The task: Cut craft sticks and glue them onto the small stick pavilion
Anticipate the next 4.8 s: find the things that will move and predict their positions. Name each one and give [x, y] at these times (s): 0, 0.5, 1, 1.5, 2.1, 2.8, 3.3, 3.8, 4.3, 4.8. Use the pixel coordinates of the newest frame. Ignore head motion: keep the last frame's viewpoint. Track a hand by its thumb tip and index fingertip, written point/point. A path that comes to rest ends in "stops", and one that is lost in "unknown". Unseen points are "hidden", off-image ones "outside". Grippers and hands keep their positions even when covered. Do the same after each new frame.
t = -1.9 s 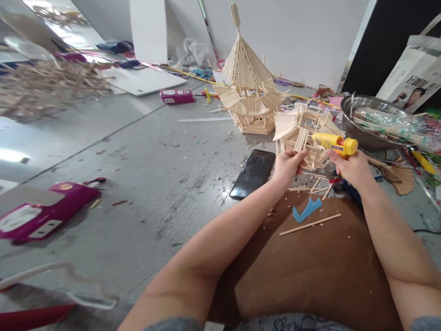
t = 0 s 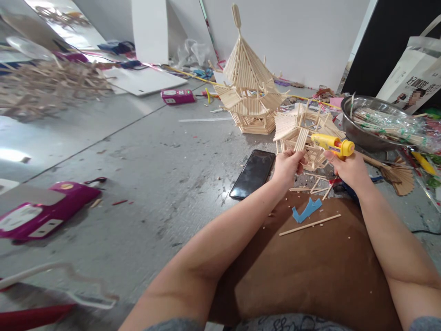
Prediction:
yellow hot glue gun: [334, 144] [334, 143] [335, 142] [334, 142] [333, 142] [333, 142] [334, 143] [335, 142] [352, 136] [387, 129]
left hand: [306, 151]/[303, 158] [306, 151]/[302, 158] [306, 151]/[302, 159] [305, 151]/[301, 158] [304, 151]/[301, 158] [305, 151]/[301, 158] [304, 151]/[300, 158] [304, 153]/[300, 159] [303, 162]/[301, 157] [297, 161]/[296, 155]
right hand: [324, 152]/[332, 165] [324, 150]/[332, 164] [325, 148]/[333, 163] [324, 147]/[333, 164] [324, 148]/[332, 164] [324, 149]/[331, 162] [324, 149]/[331, 162] [325, 149]/[332, 163] [342, 144]/[340, 150] [377, 135]/[367, 145]

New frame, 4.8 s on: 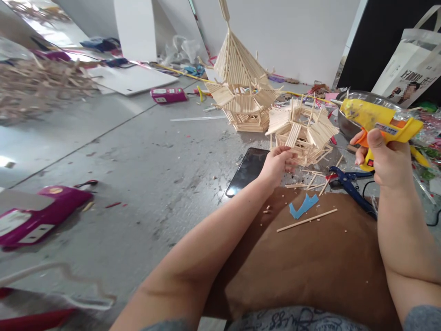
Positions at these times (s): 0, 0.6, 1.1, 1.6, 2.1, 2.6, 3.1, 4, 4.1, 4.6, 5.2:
yellow hot glue gun: [379, 122] [409, 115] [412, 160] [408, 166] [404, 173] stops
short wooden stick piece: hidden hidden hidden hidden hidden [309, 177] [307, 172] [302, 163] [299, 158] [307, 166] [311, 172]
left hand: [293, 158]/[291, 151] [313, 193]/[309, 192] [307, 185]/[304, 184] [298, 180]/[298, 182] [299, 178]/[299, 182] [313, 181]/[311, 184] [304, 190]/[302, 191] [299, 172]/[299, 173] [298, 168]/[297, 170] [309, 172]/[307, 177] [315, 179]/[315, 179]
right hand: [370, 129]/[361, 140] [397, 122]/[387, 130] [408, 157]/[409, 163] unknown

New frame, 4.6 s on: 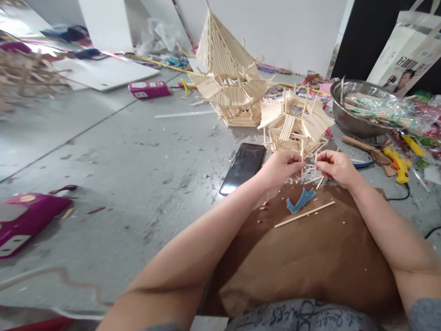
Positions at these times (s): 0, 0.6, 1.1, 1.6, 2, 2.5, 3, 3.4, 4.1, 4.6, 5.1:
short wooden stick piece: [302, 159] [306, 165] [306, 164] [309, 172] [310, 173] [312, 170] [311, 170] [310, 169] [306, 164] [313, 171] [307, 164]
short wooden stick piece: [316, 165] [309, 171] [309, 172] [310, 179] [310, 180] [310, 177] [310, 177] [310, 177] [308, 172] [311, 178] [304, 171]
left hand: [304, 165]/[303, 171] [311, 172]/[311, 172] [311, 171]/[307, 171] [313, 179]/[312, 180] [313, 182]/[312, 182] [315, 177]/[314, 182] [315, 176]/[316, 182] [317, 175]/[315, 181] [314, 171]/[313, 175] [316, 179]/[315, 185] [311, 169]/[309, 177]
right hand: [313, 165]/[314, 166] [308, 172]/[310, 170] [306, 173]/[312, 171] [308, 170]/[308, 166] [306, 173]/[311, 172] [309, 168]/[312, 168] [307, 169]/[313, 165] [308, 168]/[315, 160] [305, 187]/[303, 156] [310, 169]/[312, 170] [330, 166]/[339, 167]

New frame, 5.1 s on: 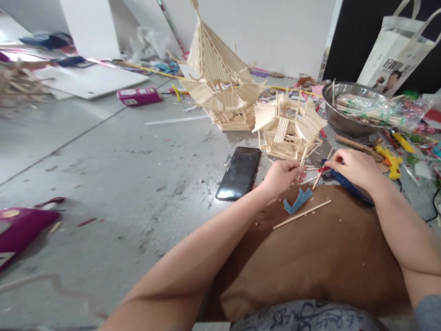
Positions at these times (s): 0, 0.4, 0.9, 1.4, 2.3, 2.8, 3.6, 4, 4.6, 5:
blue ratchet cutter: [345, 181] [343, 173] [363, 148] [347, 156] [329, 168] [324, 174] [322, 176] [333, 161] stops
short wooden stick piece: [302, 165] [302, 165] [308, 167] [317, 178] [307, 165] [310, 169] [309, 170] hidden hidden hidden
short wooden stick piece: [300, 172] [300, 172] [305, 174] [315, 183] [304, 172] [306, 176] [305, 177] hidden hidden hidden
left hand: [307, 169]/[305, 178] [309, 170]/[306, 176] [314, 175]/[313, 179] [321, 187]/[321, 192] [312, 175]/[306, 184] [311, 180]/[306, 186] [310, 178]/[304, 186] [307, 177]/[301, 187] [306, 190]/[301, 195] [300, 214]/[300, 218]
right hand: [325, 165]/[334, 167] [345, 183]/[353, 183] [359, 164]/[367, 163] [342, 177]/[335, 169] [338, 183]/[328, 163] [334, 187]/[324, 169] [326, 189]/[323, 180] [330, 178]/[330, 173] [335, 173]/[337, 161] [334, 173]/[338, 161]

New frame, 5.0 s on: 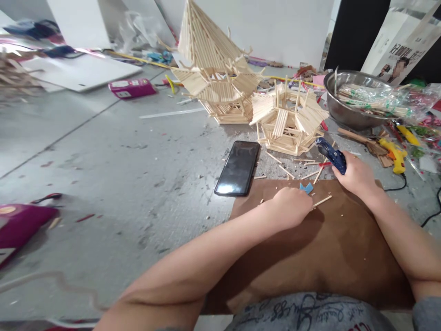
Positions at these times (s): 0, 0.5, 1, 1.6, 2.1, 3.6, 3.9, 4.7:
blue ratchet cutter: [333, 155] [343, 155] stops
long wooden craft stick: [305, 210] [304, 187] [303, 197] [301, 206] stops
long wooden craft stick: [322, 165] [322, 165] hidden hidden [324, 165] [348, 162] [337, 161] [348, 160]
short wooden stick piece: hidden hidden hidden [312, 207] [311, 208] hidden hidden [315, 186]
left hand: [300, 209]/[301, 212] [301, 187]/[296, 196] [303, 199]/[298, 206] [311, 217]/[305, 220] [312, 216]/[307, 218] [282, 160]/[275, 165] [295, 161]/[293, 168] [320, 192]/[319, 197]
right hand: [335, 167]/[339, 155] [340, 163]/[355, 151] [323, 177]/[321, 177] [324, 178]/[318, 177] [325, 178]/[321, 178] [359, 161]/[360, 160] [351, 162]/[352, 159] [359, 150]/[360, 148]

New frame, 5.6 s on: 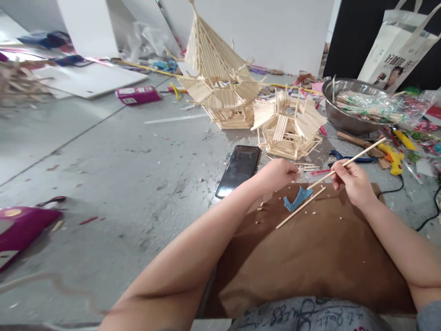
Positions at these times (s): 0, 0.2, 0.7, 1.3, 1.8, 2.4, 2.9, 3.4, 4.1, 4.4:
blue ratchet cutter: [342, 160] [342, 160] [342, 160] [342, 160] [342, 160] [342, 160] [342, 162] [345, 163] [353, 152] [357, 158]
long wooden craft stick: [347, 163] [344, 163] [338, 165] [310, 151] [311, 148] [332, 156] [320, 145] [313, 136] [331, 145] [335, 149]
short wooden stick piece: hidden hidden [316, 192] [313, 183] [314, 183] [318, 190] [309, 178] [305, 173] [314, 182] [316, 185]
left hand: [298, 179]/[295, 186] [291, 171]/[287, 180] [324, 197]/[322, 202] [322, 178]/[317, 181] [322, 181]/[321, 186] [322, 194]/[319, 204] [316, 176]/[313, 187] [310, 169]/[308, 178] [320, 180]/[315, 193] [323, 185]/[322, 193]
right hand: [333, 166]/[332, 172] [332, 166]/[331, 171] [326, 172]/[328, 175] [313, 199]/[313, 167] [314, 198]/[312, 167] [318, 183]/[319, 185] [335, 168]/[340, 163] [349, 170]/[351, 167] [348, 168]/[343, 163] [342, 176]/[327, 166]

